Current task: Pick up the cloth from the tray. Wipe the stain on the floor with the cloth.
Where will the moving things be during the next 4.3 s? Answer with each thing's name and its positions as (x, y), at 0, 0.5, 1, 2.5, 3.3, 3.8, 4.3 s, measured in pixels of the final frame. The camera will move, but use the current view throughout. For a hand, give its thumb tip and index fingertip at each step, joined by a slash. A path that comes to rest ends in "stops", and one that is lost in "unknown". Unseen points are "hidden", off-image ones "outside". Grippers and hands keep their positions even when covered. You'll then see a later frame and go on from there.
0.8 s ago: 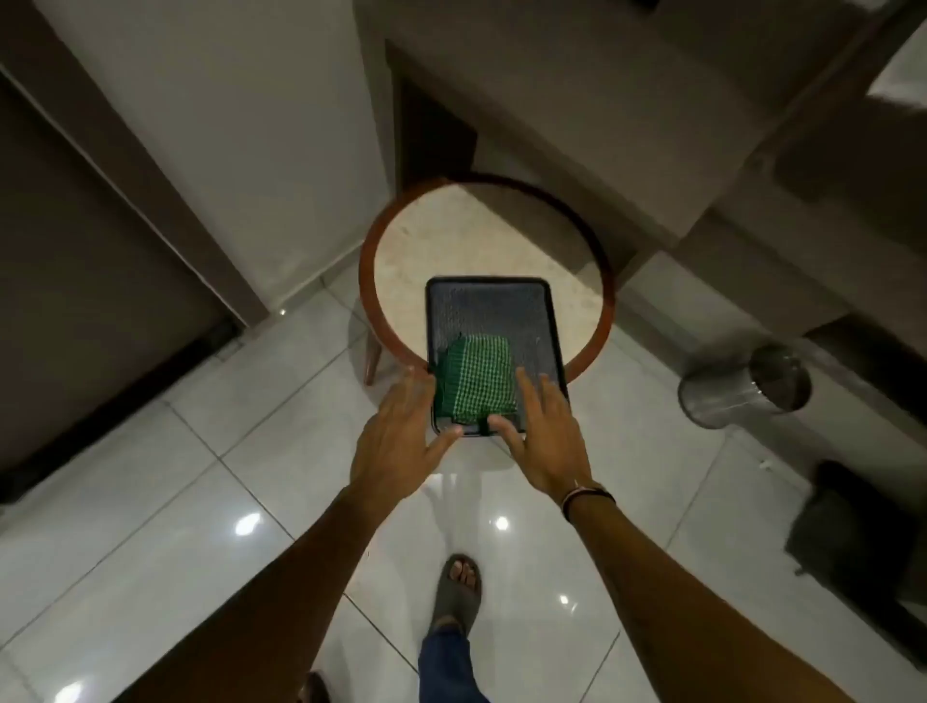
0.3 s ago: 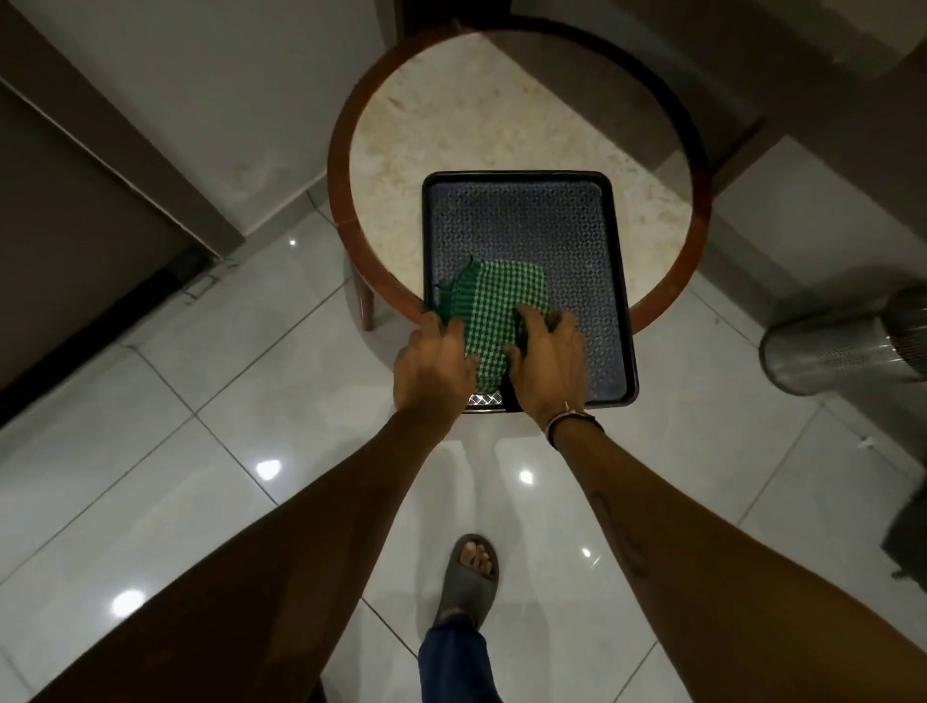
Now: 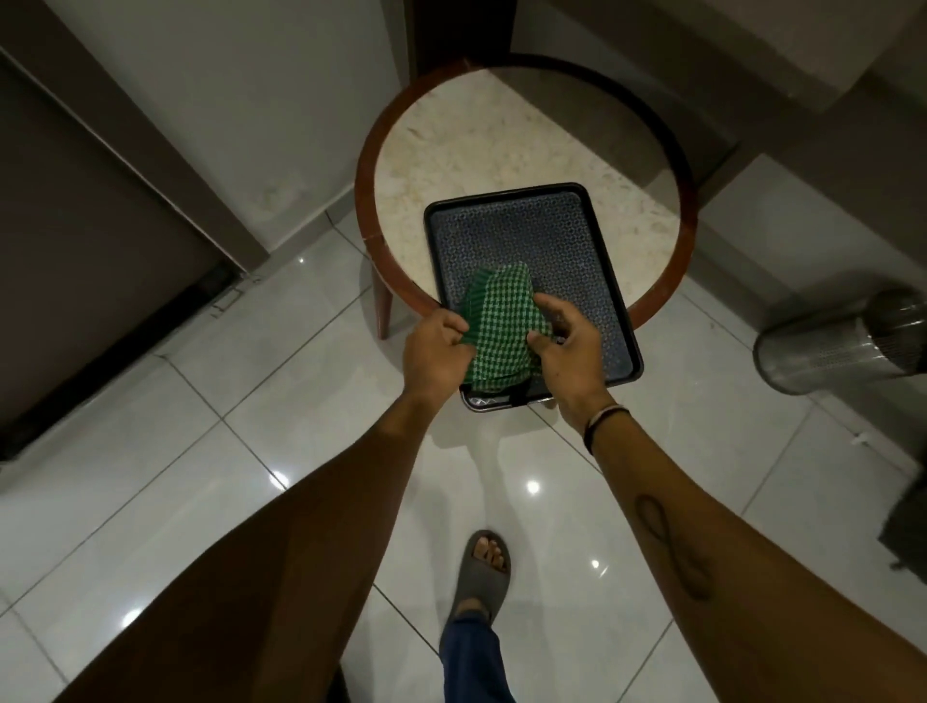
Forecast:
green checkered cloth: (501, 328) (347, 586) (342, 701) (419, 565) (372, 546) (383, 532) (370, 529)
left hand: (465, 356)/(467, 336) (317, 611)/(319, 578) outside/(317, 702) (319, 575)/(301, 549) (310, 562)/(290, 533) (291, 560)/(269, 534) (289, 561)/(270, 535)
right hand: (535, 343)/(534, 304) (396, 635)/(387, 564) outside/(373, 661) (404, 574)/(416, 539) (356, 558)/(367, 520) (369, 544)/(374, 507) (356, 543)/(362, 504)

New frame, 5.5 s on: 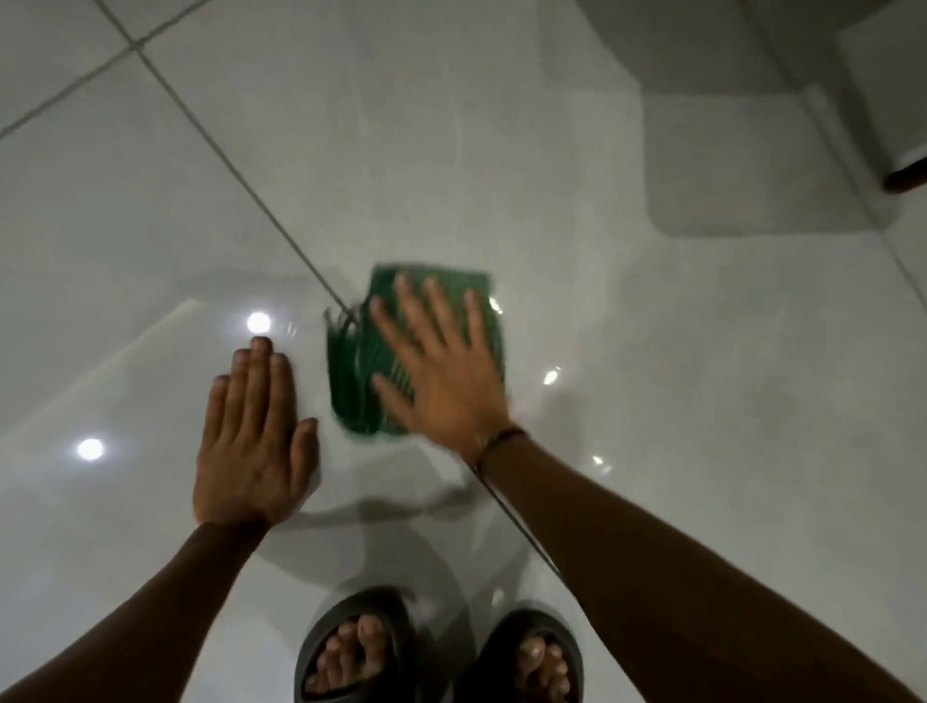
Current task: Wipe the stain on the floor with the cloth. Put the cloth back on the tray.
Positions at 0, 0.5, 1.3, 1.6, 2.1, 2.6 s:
green checkered cloth: (417, 348) (501, 341) (536, 467) (546, 462) hidden hidden
left hand: (307, 420)/(269, 355) (341, 419)/(320, 355) (457, 438)/(413, 398) (533, 478)/(517, 476) unknown
right hand: (380, 372)/(389, 296) (459, 352)/(492, 288) (540, 463)/(591, 401) (558, 467)/(577, 456) unknown

